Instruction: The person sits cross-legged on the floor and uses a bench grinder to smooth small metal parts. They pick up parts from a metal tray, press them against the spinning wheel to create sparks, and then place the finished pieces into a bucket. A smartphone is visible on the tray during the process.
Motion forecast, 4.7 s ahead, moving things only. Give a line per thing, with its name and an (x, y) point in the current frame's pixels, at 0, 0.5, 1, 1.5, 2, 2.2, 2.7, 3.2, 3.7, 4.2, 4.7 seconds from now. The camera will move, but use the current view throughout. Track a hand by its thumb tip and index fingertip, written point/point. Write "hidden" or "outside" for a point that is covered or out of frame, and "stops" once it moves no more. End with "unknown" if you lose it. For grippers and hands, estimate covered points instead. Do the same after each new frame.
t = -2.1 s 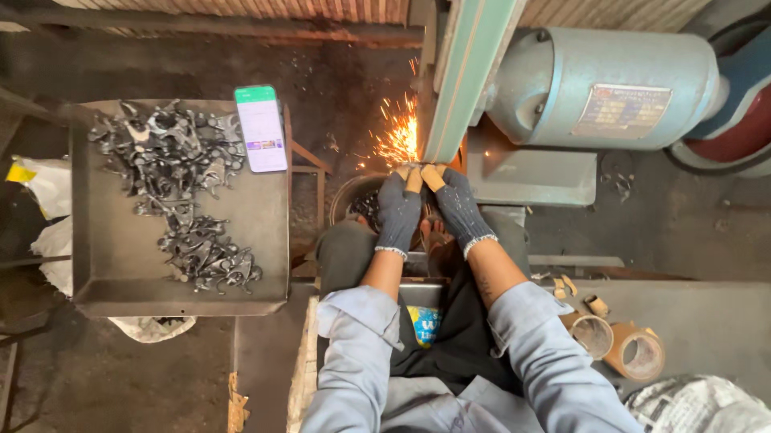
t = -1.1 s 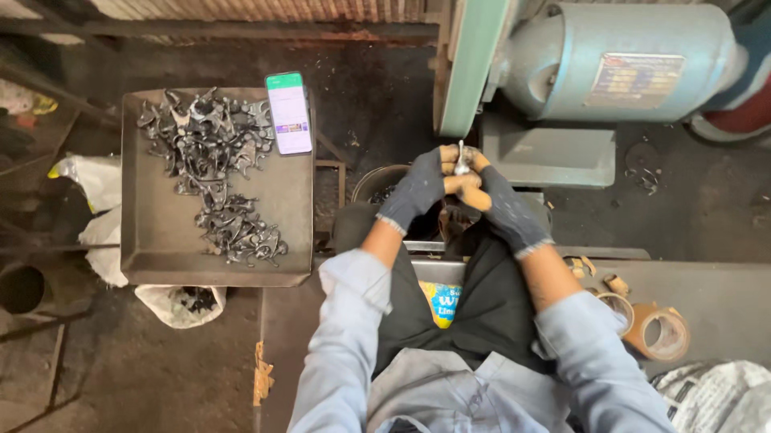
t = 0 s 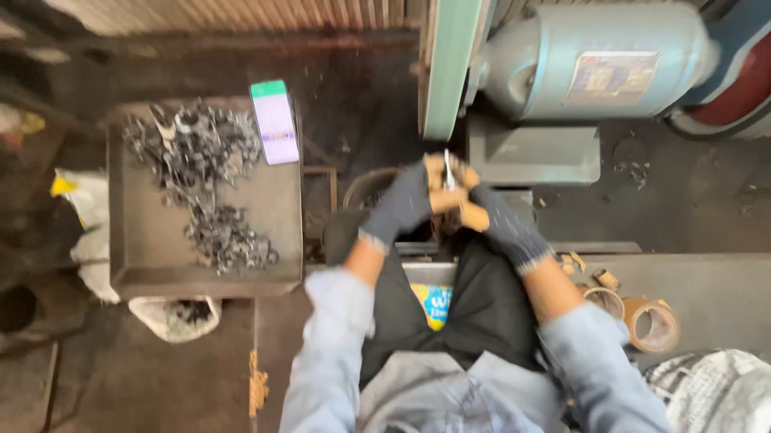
small forked metal part: (448, 171) (444, 166) (431, 158) (467, 142) (466, 162) hidden hidden hidden hidden hidden hidden
small forked metal part: hidden hidden hidden hidden hidden hidden (443, 210) (427, 153) (450, 151) (462, 146) (444, 156)
left hand: (452, 198)/(455, 182) (443, 188)/(452, 168) (444, 181)/(444, 177) (462, 159)/(464, 176) (332, 176)/(323, 167) (251, 190)/(250, 188) (448, 222)/(438, 207) (436, 158)/(427, 167) (450, 153)/(451, 153) (464, 157)/(469, 152) (440, 176)/(441, 171)
right hand: (452, 195)/(442, 175) (434, 185)/(436, 162) (436, 159)/(428, 161) (476, 145)/(468, 148) (463, 169)/(464, 164) (411, 228)/(412, 210) (439, 185)/(431, 195) (442, 147)/(425, 158) (459, 153)/(450, 160) (476, 147)/(469, 144) (445, 160)/(435, 163)

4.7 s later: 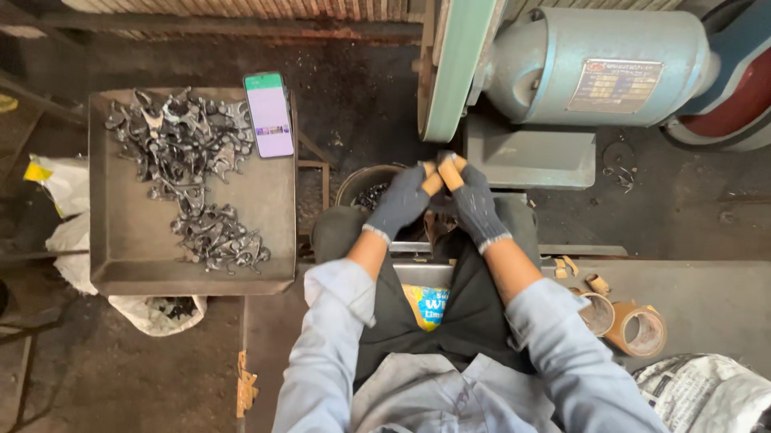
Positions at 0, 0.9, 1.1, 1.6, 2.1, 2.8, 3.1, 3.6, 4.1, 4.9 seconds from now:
small forked metal part: (443, 158) (438, 158) (436, 156) (447, 152) (450, 188) (435, 160) (442, 187) (448, 159) (441, 172) (449, 157)
left hand: (438, 178)/(439, 172) (435, 169)/(435, 161) (431, 166)/(441, 161) (450, 158)/(448, 156) (439, 209)/(447, 171) (442, 173)/(446, 160) (442, 218)/(437, 173) (453, 178)/(462, 165) (435, 203)/(445, 174) (453, 180)/(448, 190)
right hand: (445, 162)/(434, 165) (443, 165)/(433, 161) (442, 157)/(433, 161) (458, 157)/(448, 156) (445, 205)/(450, 188) (432, 166)/(426, 153) (438, 209)/(443, 187) (445, 183)/(437, 167) (433, 193)/(437, 152) (458, 157)/(444, 157)

